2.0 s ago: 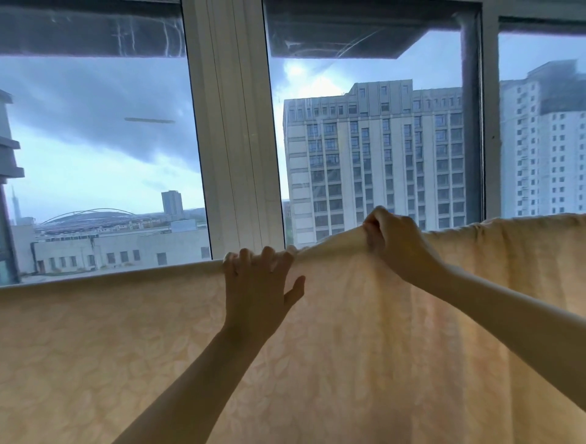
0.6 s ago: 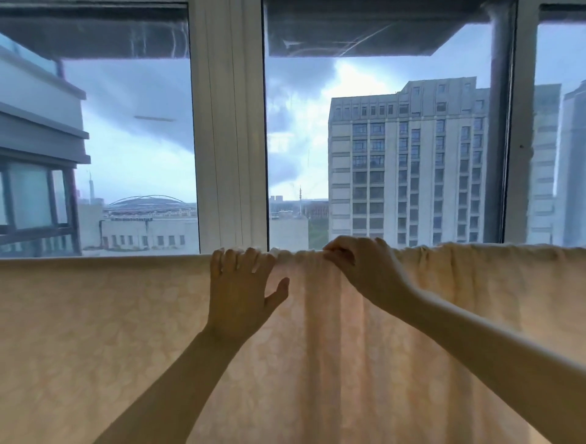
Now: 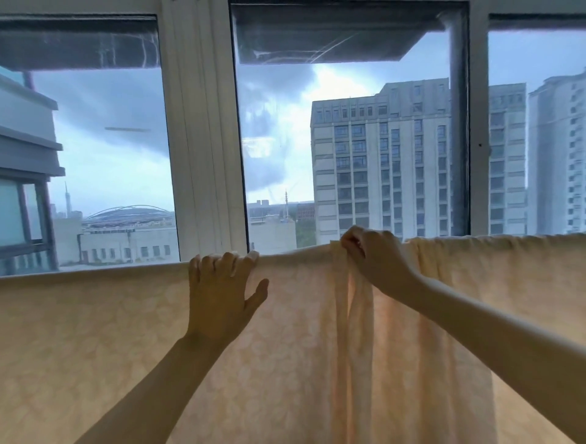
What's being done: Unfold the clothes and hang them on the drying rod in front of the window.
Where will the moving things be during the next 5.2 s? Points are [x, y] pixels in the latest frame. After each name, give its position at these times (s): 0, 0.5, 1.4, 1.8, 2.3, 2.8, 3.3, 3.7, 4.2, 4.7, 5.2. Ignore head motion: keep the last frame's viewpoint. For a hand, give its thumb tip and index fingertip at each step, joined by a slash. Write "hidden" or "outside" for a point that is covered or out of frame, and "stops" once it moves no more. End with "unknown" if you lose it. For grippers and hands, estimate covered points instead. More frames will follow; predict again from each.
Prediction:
peach leaf-patterned sheet with dark trim: [284, 352] [291, 348] [302, 352] [310, 350] [308, 348] [349, 347] [371, 344] [385, 336] [389, 340] [390, 336] [391, 335]
left hand: [265, 277]/[249, 260] [325, 276]/[305, 252] [321, 276]/[302, 252] [319, 276]/[300, 251] [317, 275]/[300, 252] [379, 271]/[360, 250] [384, 260]/[359, 253] [390, 256]/[359, 256] [384, 262]/[358, 254] stops
right hand: [344, 238]/[341, 243] [344, 239]/[340, 249] [417, 224]/[416, 233] [372, 244]/[364, 235] [392, 233]/[388, 240] [396, 243]/[392, 244] [414, 242]/[404, 232] [407, 239]/[397, 235] [455, 213]/[445, 220] [440, 238]/[420, 232] [430, 240]/[424, 238]

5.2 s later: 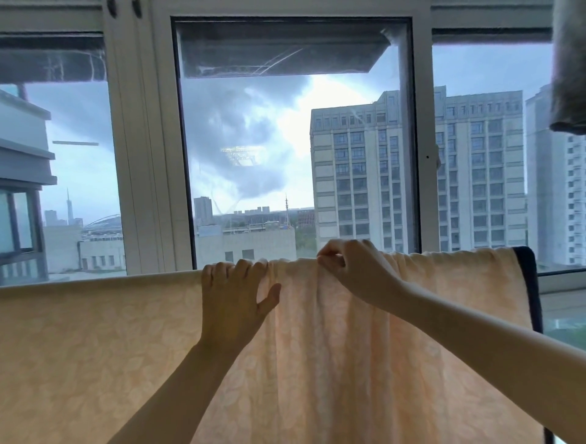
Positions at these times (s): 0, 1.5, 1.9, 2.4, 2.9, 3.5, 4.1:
peach leaf-patterned sheet with dark trim: [270, 357] [325, 352] [323, 350] [331, 353] [347, 354] [343, 354] [379, 352]
left hand: [277, 281]/[259, 271] [357, 280]/[338, 253] [357, 281]/[337, 254] [355, 280]/[336, 255] [360, 279]/[336, 256] [361, 278]/[336, 258] [412, 279]/[390, 256]
right hand: [321, 258]/[317, 256] [394, 257]/[390, 257] [388, 250]/[385, 253] [449, 243]/[443, 251] [405, 260]/[401, 243] [449, 241]/[453, 243] [485, 233]/[488, 238]

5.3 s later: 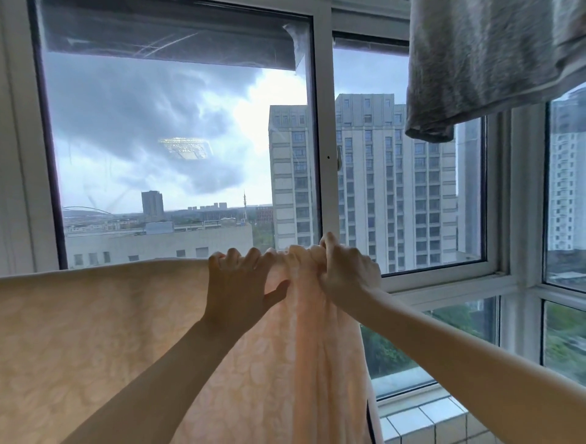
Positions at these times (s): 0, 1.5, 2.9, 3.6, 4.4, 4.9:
peach leaf-patterned sheet with dark trim: [229, 366] [228, 366] [160, 390] [89, 382] outside outside
left hand: [288, 280]/[268, 259] [273, 246]/[271, 251] [156, 255]/[165, 255] [92, 270]/[106, 262] outside outside
right hand: [322, 258]/[325, 246] [357, 253]/[358, 259] [239, 276]/[237, 251] [158, 274]/[167, 249] [76, 276]/[84, 278] [78, 295]/[84, 293]

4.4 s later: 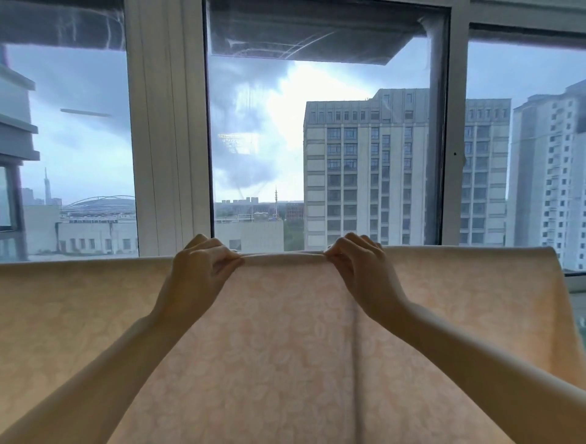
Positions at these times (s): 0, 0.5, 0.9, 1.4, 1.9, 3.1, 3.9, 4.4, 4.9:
peach leaf-patterned sheet with dark trim: [275, 348] [282, 350] [282, 368] [278, 371] [271, 367] [136, 383] [35, 404] [34, 393] [36, 374]
left hand: [243, 264]/[241, 258] [247, 284]/[239, 289] [249, 313]/[249, 310] [211, 263]/[214, 251] [170, 269]/[167, 271] [91, 264]/[96, 256] outside outside outside
right hand: [328, 256]/[330, 258] [335, 273]/[330, 271] [344, 300]/[337, 295] [343, 284]/[339, 278] [337, 253]/[341, 257] [170, 265]/[182, 261] [87, 267]/[79, 271] [51, 268]/[62, 254] [99, 290]/[55, 259]

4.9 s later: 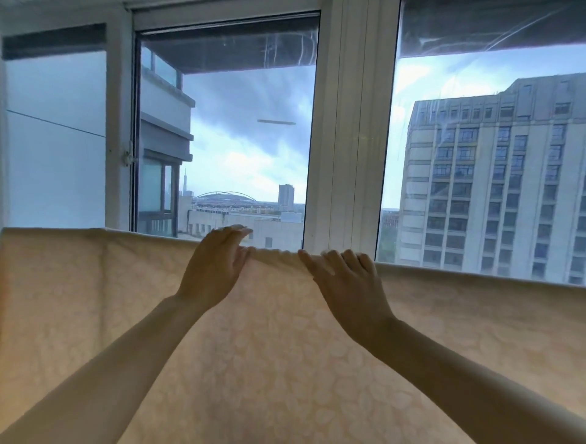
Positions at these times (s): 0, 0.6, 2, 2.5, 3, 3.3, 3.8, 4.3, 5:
peach leaf-patterned sheet with dark trim: [293, 348] [260, 339] [156, 311] [156, 310] [137, 301] [111, 297] [85, 291] [85, 298] [73, 298]
left hand: [248, 247]/[248, 234] [218, 253]/[217, 254] [130, 251]/[133, 252] [143, 251]/[148, 254] [103, 228]/[112, 237] [107, 225]/[106, 228] [68, 223]/[76, 230] [53, 232]/[61, 228] [41, 238]/[55, 240]
right hand: [330, 283]/[308, 250] [295, 271]/[299, 251] [189, 256]/[180, 239] [179, 262]/[163, 238] [163, 254]/[145, 234] [141, 251]/[130, 232] [127, 250]/[114, 234] [131, 250]/[111, 231] [79, 244]/[68, 228]

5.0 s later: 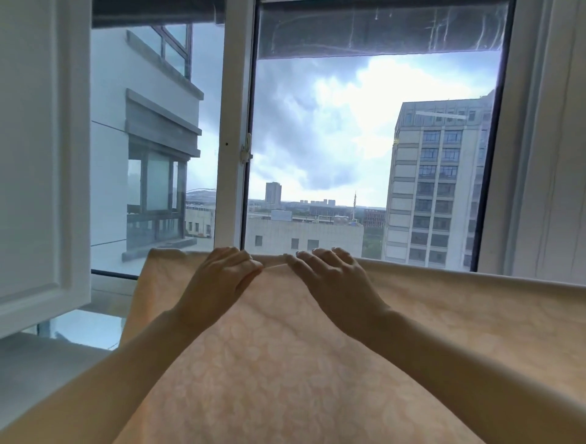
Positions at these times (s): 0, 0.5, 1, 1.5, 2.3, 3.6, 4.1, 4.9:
peach leaf-patterned sheet with dark trim: [339, 362] [318, 354] [305, 350] [279, 341] [277, 359] [256, 354] [277, 371] outside
left hand: [262, 270]/[261, 269] [175, 239]/[175, 234] [157, 246]/[168, 256] [110, 224]/[116, 225] [158, 268]/[160, 271] [93, 251]/[103, 248] [139, 296]/[125, 317] [51, 430]/[51, 430]
right hand: [311, 276]/[295, 254] [304, 276]/[294, 262] [284, 271]/[276, 260] [260, 269]/[249, 253] [243, 262]/[246, 253] [214, 245]/[220, 251] [246, 284]/[226, 265] [195, 377]/[187, 353]

